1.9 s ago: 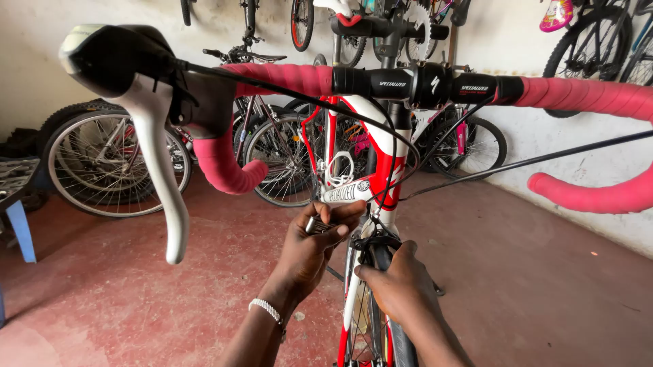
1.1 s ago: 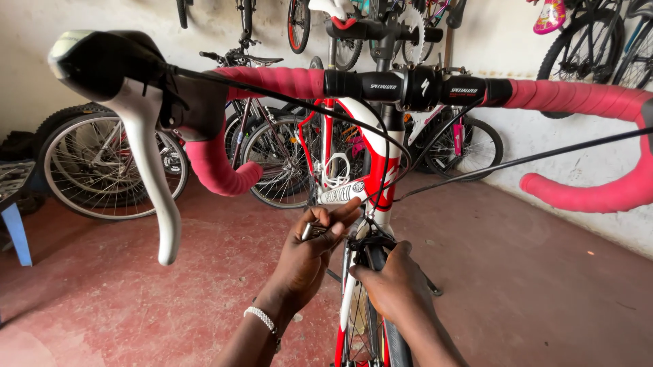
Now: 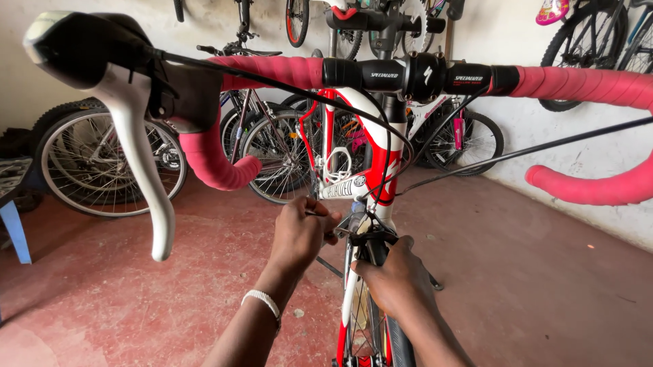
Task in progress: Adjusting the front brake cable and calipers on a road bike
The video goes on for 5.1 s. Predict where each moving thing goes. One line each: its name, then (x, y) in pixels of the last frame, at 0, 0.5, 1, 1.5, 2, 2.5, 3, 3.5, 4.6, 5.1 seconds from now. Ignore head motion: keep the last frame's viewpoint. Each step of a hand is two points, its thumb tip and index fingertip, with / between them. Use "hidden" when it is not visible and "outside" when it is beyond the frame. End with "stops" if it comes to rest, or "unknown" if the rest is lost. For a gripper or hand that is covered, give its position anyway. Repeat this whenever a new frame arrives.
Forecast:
folding hex multi-tool: (320, 219) (314, 220) (317, 232) (318, 229) (316, 230) (317, 229) (316, 228) (323, 230) hidden hidden
left hand: (340, 213)/(328, 216) (334, 227)/(329, 221) (319, 207)/(325, 228) (344, 240)/(336, 227) (330, 209)/(321, 225) (325, 208)/(318, 222) (332, 214)/(325, 224) (347, 244)/(338, 222) (363, 242)/(346, 237) (362, 243)/(350, 243)
right hand: (357, 262)/(392, 255) (353, 261)/(392, 253) (352, 262)/(394, 254) (352, 260)/(393, 256) (350, 261)/(394, 255) (351, 262)/(383, 262) (359, 263)/(385, 267) (362, 269)/(379, 259) (362, 254)/(399, 251) (355, 246)/(389, 273)

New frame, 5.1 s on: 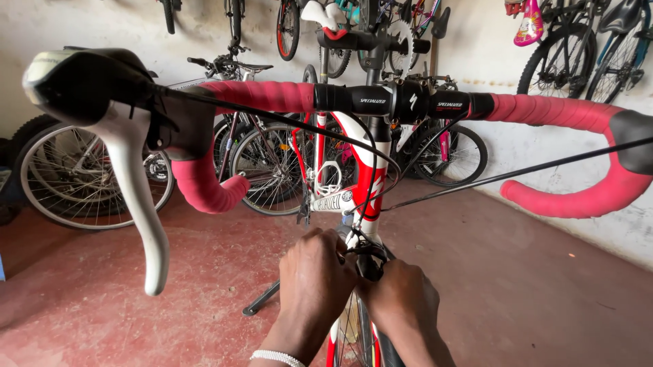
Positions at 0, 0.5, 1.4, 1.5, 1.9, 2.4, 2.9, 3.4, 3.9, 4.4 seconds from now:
folding hex multi-tool: hidden hidden (322, 280) (319, 282) (321, 288) (324, 295) (314, 293) (314, 279) (321, 250) (321, 242)
left hand: (352, 260)/(341, 259) (351, 250)/(340, 255) (336, 250)/(334, 250) (335, 253)/(332, 250) (354, 242)/(329, 250) (343, 259)/(336, 268) (323, 269)/(314, 271) (318, 254)/(330, 271) (330, 236)/(333, 253) (335, 238)/(338, 262)
right hand: (346, 263)/(379, 288) (359, 271)/(379, 284) (354, 278)/(373, 281) (358, 277)/(375, 281) (358, 277)/(372, 272) (356, 276)/(378, 280) (352, 282)/(379, 280) (352, 282)/(376, 281) stops

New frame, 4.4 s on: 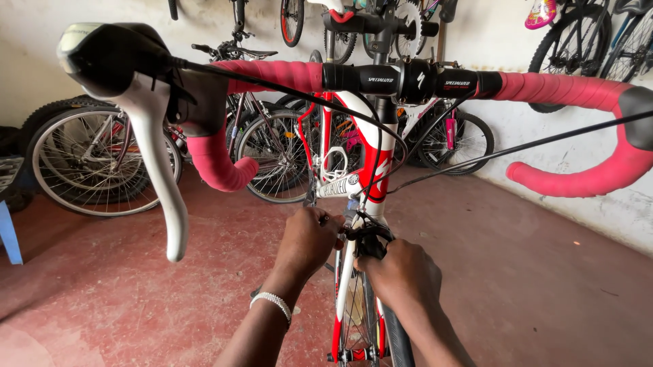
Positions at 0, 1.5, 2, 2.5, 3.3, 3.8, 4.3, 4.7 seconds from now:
folding hex multi-tool: (326, 222) hidden hidden (323, 234) (321, 236) (313, 238) (309, 221) (320, 229)
left hand: (340, 218)/(343, 241) (336, 223)/(329, 235) (331, 230)/(339, 247) (333, 226)/(340, 248) (342, 234)/(352, 215) (333, 215)/(334, 234) (321, 236)/(327, 217) (321, 235)/(329, 225)

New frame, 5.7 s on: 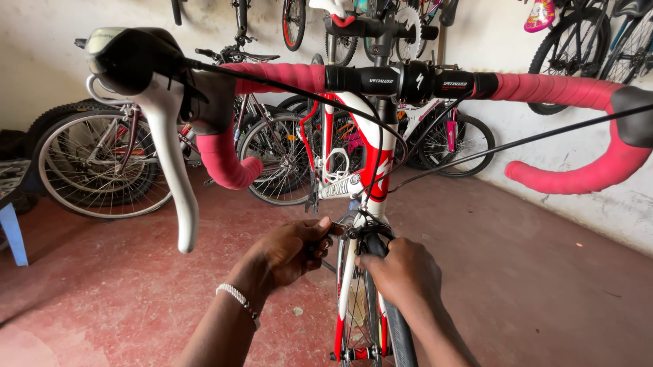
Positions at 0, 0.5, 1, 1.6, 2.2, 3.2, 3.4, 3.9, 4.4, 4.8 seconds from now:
folding hex multi-tool: (320, 242) (328, 220) (329, 227) (324, 239) (328, 234) (330, 230) (332, 230) (320, 227) (327, 232) (324, 232)
left hand: (328, 219)/(340, 232) (327, 227)/(323, 235) (332, 227)/(330, 221) (328, 221)/(334, 225) (343, 234)/(346, 241) (347, 227)/(333, 215) (347, 225)/(339, 219) (334, 224)/(324, 217) (355, 235)/(328, 228) (347, 228)/(326, 230)
right hand: (360, 257)/(384, 260) (358, 259)/(382, 259) (362, 258)/(385, 261) (361, 258)/(382, 266) (360, 258)/(383, 266) (374, 262)/(402, 292) (393, 278)/(410, 309) (378, 291)/(370, 308) (371, 294)/(371, 313) (368, 283)/(361, 307)

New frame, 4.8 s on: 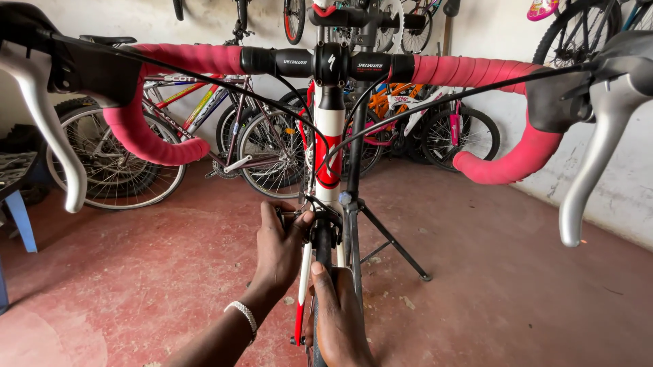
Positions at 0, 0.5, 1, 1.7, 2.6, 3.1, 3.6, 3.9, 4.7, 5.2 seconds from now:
folding hex multi-tool: (287, 217) (280, 214) hidden hidden (38, 178) hidden hidden hidden hidden (56, 230)
red and white road bike with pink handlebars: (328, 163) (329, 164) (329, 164) (330, 158) (316, 166) (317, 163) (316, 163) (316, 163) (317, 166) (310, 162)
left hand: (308, 213)/(289, 215) (298, 211)/(300, 210) (254, 208)/(263, 202) (106, 191)/(122, 174) (117, 189)/(138, 157) (40, 209)/(112, 148) (80, 191)/(104, 165) (71, 191)/(97, 165) (90, 187)/(119, 130) (57, 170)/(101, 125)
right hand: (320, 265)/(315, 288) (319, 267)/(316, 284) (319, 270)/(314, 277) (327, 274)/(331, 288) (534, 144)/(499, 141) (540, 144)/(508, 136) (538, 143)/(504, 146) (534, 144)/(499, 145) (533, 147)/(504, 139) (504, 148)/(493, 133)

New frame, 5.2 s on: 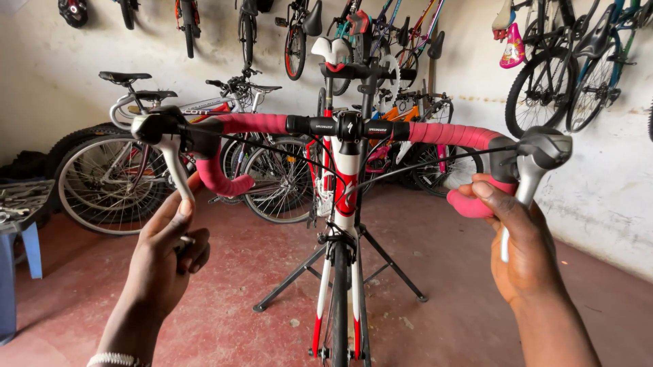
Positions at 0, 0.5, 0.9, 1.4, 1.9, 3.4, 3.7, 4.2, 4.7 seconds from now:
folding hex multi-tool: (185, 244) (190, 245) (196, 245) (204, 246) (199, 249) (211, 244) stops
left hand: (194, 202)/(208, 170) (206, 222)/(219, 168) (231, 230)/(247, 185) (223, 215)/(236, 172) (184, 201)/(219, 173) (209, 205)/(229, 173) stops
right hand: (485, 188)/(478, 177) (508, 190)/(493, 183) (525, 192)/(505, 182) (510, 240)/(499, 233) (354, 252)/(350, 257) (361, 228)/(349, 235) (351, 233)/(360, 266) (326, 251)/(356, 237) (326, 247)/(351, 247)

